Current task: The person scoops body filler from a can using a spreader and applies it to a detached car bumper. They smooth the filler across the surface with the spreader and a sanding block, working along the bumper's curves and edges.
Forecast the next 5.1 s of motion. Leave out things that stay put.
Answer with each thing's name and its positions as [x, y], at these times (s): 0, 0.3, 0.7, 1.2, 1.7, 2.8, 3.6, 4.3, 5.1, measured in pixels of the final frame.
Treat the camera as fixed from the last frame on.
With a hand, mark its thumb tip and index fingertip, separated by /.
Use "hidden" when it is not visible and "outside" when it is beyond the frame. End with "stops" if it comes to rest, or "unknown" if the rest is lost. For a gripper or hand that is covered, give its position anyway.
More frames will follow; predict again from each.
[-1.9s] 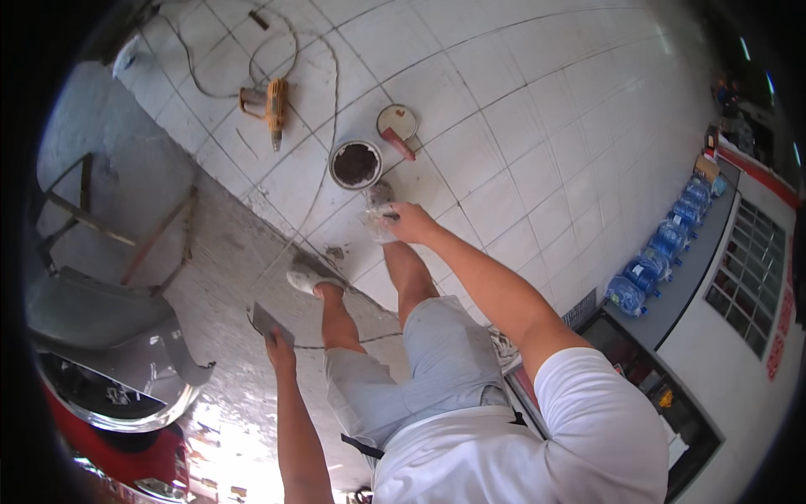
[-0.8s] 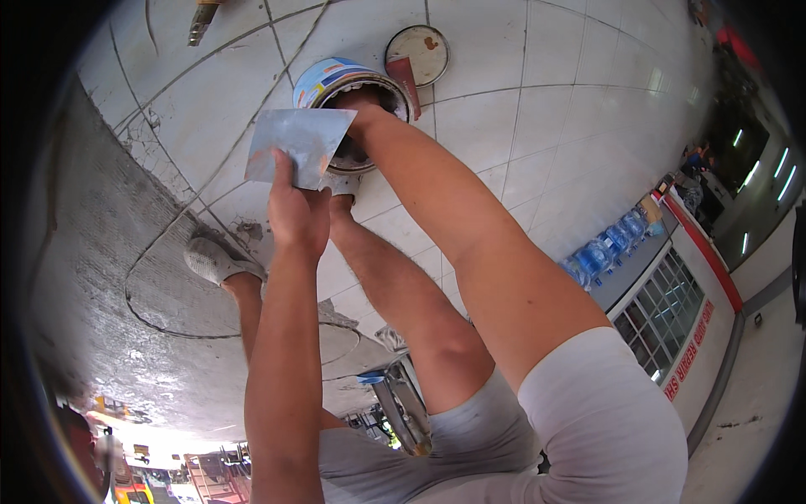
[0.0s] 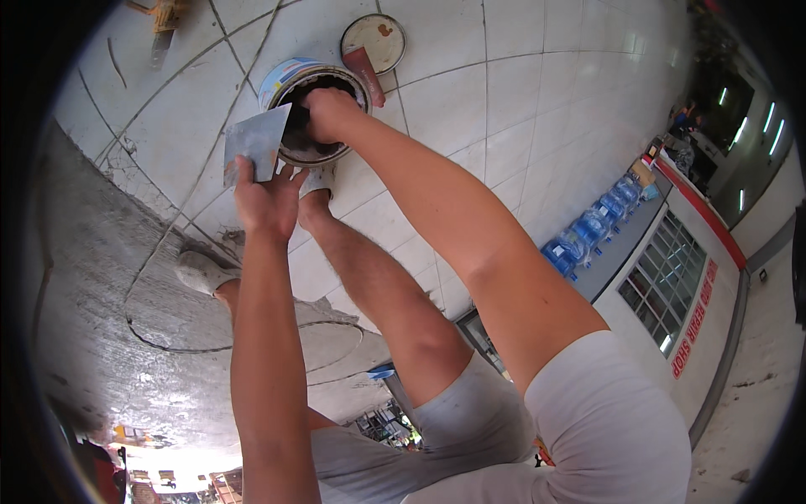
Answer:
large rust-stained metal spreader: [257, 144] [214, 189] [258, 204] [256, 242] [280, 273] [253, 313] hidden hidden hidden
small filler-smeared metal spreader: hidden [322, 119] [400, 190] [332, 276] [422, 209] [283, 269] hidden hidden hidden
red hardener tube: [364, 74] [364, 74] [364, 74] [364, 74] [364, 74] [442, 110] outside hidden hidden
left hand: [240, 155]/[263, 139] [213, 187]/[221, 179] [241, 216]/[237, 195] [245, 254]/[247, 223] [244, 282]/[277, 227] [222, 318]/[232, 271] unknown
right hand: [310, 125]/[300, 109] [334, 127]/[327, 103] [408, 221]/[407, 181] [370, 311]/[331, 301] [414, 234]/[420, 195] [427, 118]/[434, 112] unknown

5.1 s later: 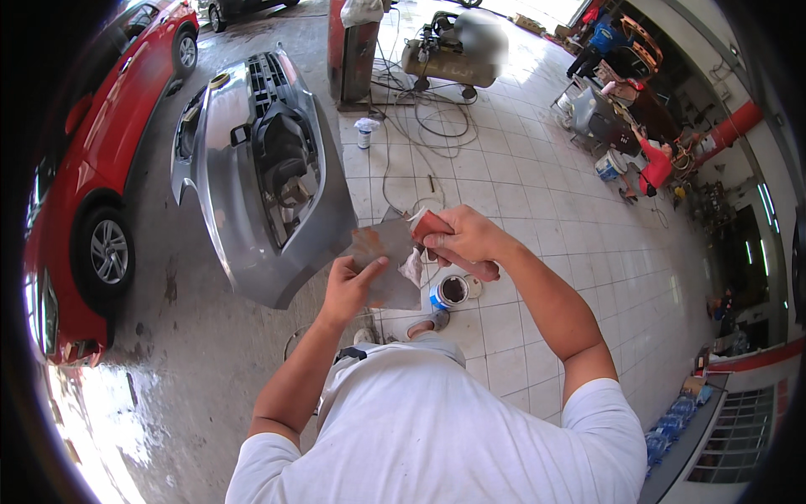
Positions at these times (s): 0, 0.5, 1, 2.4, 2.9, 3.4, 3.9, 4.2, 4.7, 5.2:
large rust-stained metal spreader: [385, 263] [393, 272] [411, 276] [397, 274] [378, 287] [375, 264] [398, 260] [402, 260] [375, 255] [379, 266]
small filler-smeared metal spreader: hidden hidden [440, 255] [461, 239] [432, 285] [461, 248] [449, 218] [442, 213] [422, 263] [418, 224]
red hardener tube: [453, 244] [460, 253] [490, 281] hidden hidden [486, 302] stops
left hand: [384, 262]/[386, 267] [394, 269]/[395, 273] [404, 273]/[406, 278] [388, 280]/[392, 262] [373, 290]/[376, 289] [357, 265]/[343, 249] [388, 264]/[374, 244] [396, 267]/[382, 249] [366, 270]/[348, 257] [353, 270]/[344, 258]
right hand: [426, 243]/[425, 243] [428, 247]/[426, 252] [478, 262]/[478, 262] [464, 233]/[453, 227] [442, 292]/[429, 275] [461, 256]/[461, 244] [465, 240]/[437, 239] [452, 242]/[424, 241] [443, 289]/[415, 288] [440, 241]/[412, 246]

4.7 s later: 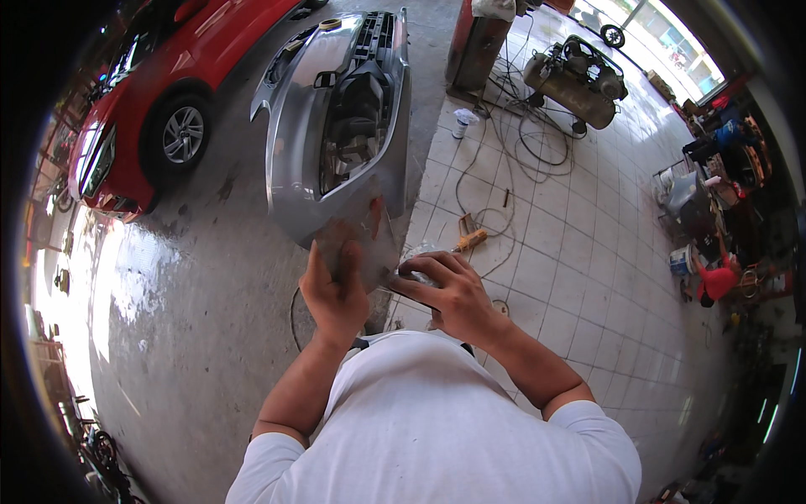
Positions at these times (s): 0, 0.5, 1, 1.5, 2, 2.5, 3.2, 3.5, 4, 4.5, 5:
large rust-stained metal spreader: [360, 236] [368, 248] [329, 226] [345, 249] [354, 280] [348, 288] [357, 307] [352, 277] [356, 271] [370, 290] [353, 242]
small filler-smeared metal spreader: [416, 265] [433, 226] [415, 250] [402, 247] [414, 253] [392, 308] [428, 303] [429, 292] [417, 289] [444, 274] [420, 302]
left hand: [345, 246]/[335, 226] [339, 241]/[341, 226] [325, 238]/[315, 221] [336, 258]/[325, 240] [335, 273]/[336, 257] [341, 296]/[332, 278] [347, 306]/[345, 294] [346, 281]/[340, 265] [348, 277]/[342, 257] [347, 285]/[347, 266] [335, 257]/[329, 236]
right hand: [427, 300]/[393, 285] [452, 252]/[415, 244] [428, 280]/[387, 276] [417, 286]/[371, 279] [439, 282]/[403, 272] [418, 327]/[372, 321] [436, 326]/[403, 320] [434, 321]/[399, 311] [429, 318]/[388, 311] [459, 298]/[426, 280] [431, 326]/[396, 319]

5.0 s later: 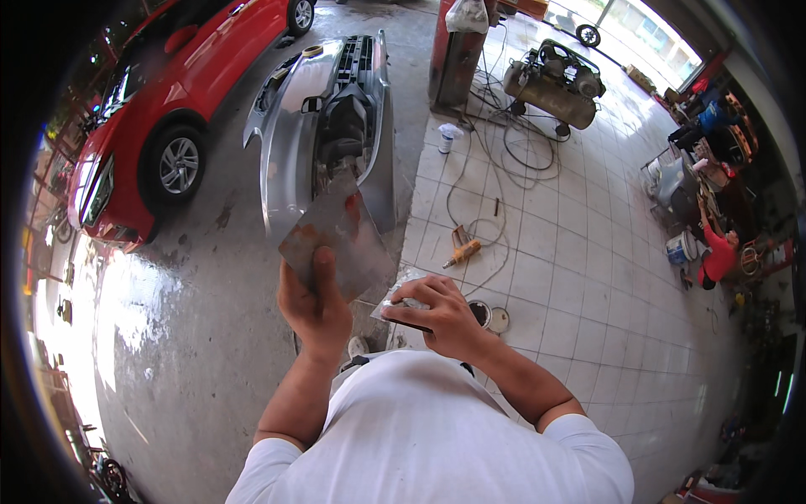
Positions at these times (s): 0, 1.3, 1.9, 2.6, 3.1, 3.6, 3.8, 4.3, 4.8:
large rust-stained metal spreader: [336, 239] [344, 241] [365, 276] [333, 239] [358, 246] [351, 236] [346, 230] [376, 263] [327, 223]
small filler-smeared metal spreader: [405, 297] [405, 269] [417, 277] [401, 297] [405, 283] [420, 257] [402, 280] [449, 250] [410, 285]
left hand: [320, 253]/[315, 236] [337, 250]/[327, 230] [336, 273]/[337, 262] [314, 241]/[315, 224] [343, 251]/[338, 234] [347, 241]/[341, 226] [333, 239]/[326, 221] [365, 263]/[360, 247] [318, 231]/[312, 216]
right hand: [418, 321]/[382, 313] [417, 298]/[379, 288] [429, 301]/[401, 287] [399, 326]/[382, 318] [418, 310]/[380, 298] [430, 289]/[393, 274] [417, 303]/[379, 295] [463, 271]/[427, 248] [414, 314]/[385, 307]

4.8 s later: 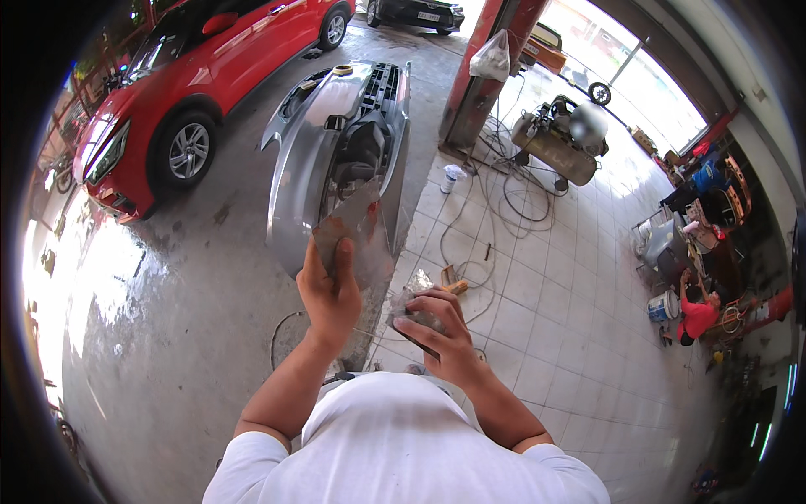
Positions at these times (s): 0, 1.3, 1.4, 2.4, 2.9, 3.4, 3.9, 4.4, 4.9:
large rust-stained metal spreader: [353, 236] [375, 256] [379, 255] [387, 264] [380, 276] [382, 269] [378, 252] [387, 270] [382, 267]
small filler-smeared metal spreader: [417, 306] [425, 291] [425, 281] [420, 296] [430, 292] [434, 309] [445, 320] [439, 284] [446, 261]
left hand: [344, 242]/[339, 227] [367, 260]/[362, 241] [370, 263]/[365, 244] [378, 269]/[373, 255] [357, 261]/[359, 246] [357, 265]/[356, 250] [356, 247]/[357, 233] [367, 257]/[388, 249] [365, 256]/[374, 247]
right hand: [415, 335]/[394, 322] [429, 321]/[396, 307] [432, 315]/[400, 297] [423, 319]/[395, 304] [434, 312]/[419, 286] [426, 320]/[427, 295] [440, 303]/[414, 305] [442, 281]/[442, 272] [439, 274]/[439, 249]

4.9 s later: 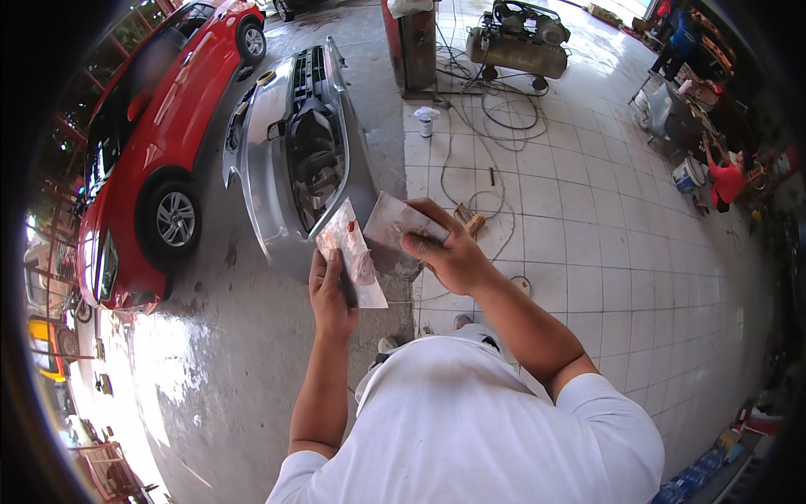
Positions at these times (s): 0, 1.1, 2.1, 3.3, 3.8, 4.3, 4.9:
large rust-stained metal spreader: [351, 255] [348, 250] [295, 229] [290, 238] [317, 248] [309, 255] [334, 274]
small filler-smeared metal spreader: [403, 226] [412, 236] [385, 278] [377, 280] [376, 261] [373, 244] [393, 235]
left hand: [329, 252]/[337, 238] [338, 255]/[323, 240] [291, 244]/[280, 234] [288, 253]/[276, 241] [302, 257]/[289, 246] [298, 260]/[286, 248] [307, 268]/[303, 254]
right hand: [399, 243]/[392, 215] [431, 255]/[389, 237] [407, 298]/[363, 296] [404, 306]/[353, 307] [407, 282]/[358, 283] [398, 272]/[348, 271] [423, 251]/[374, 243]

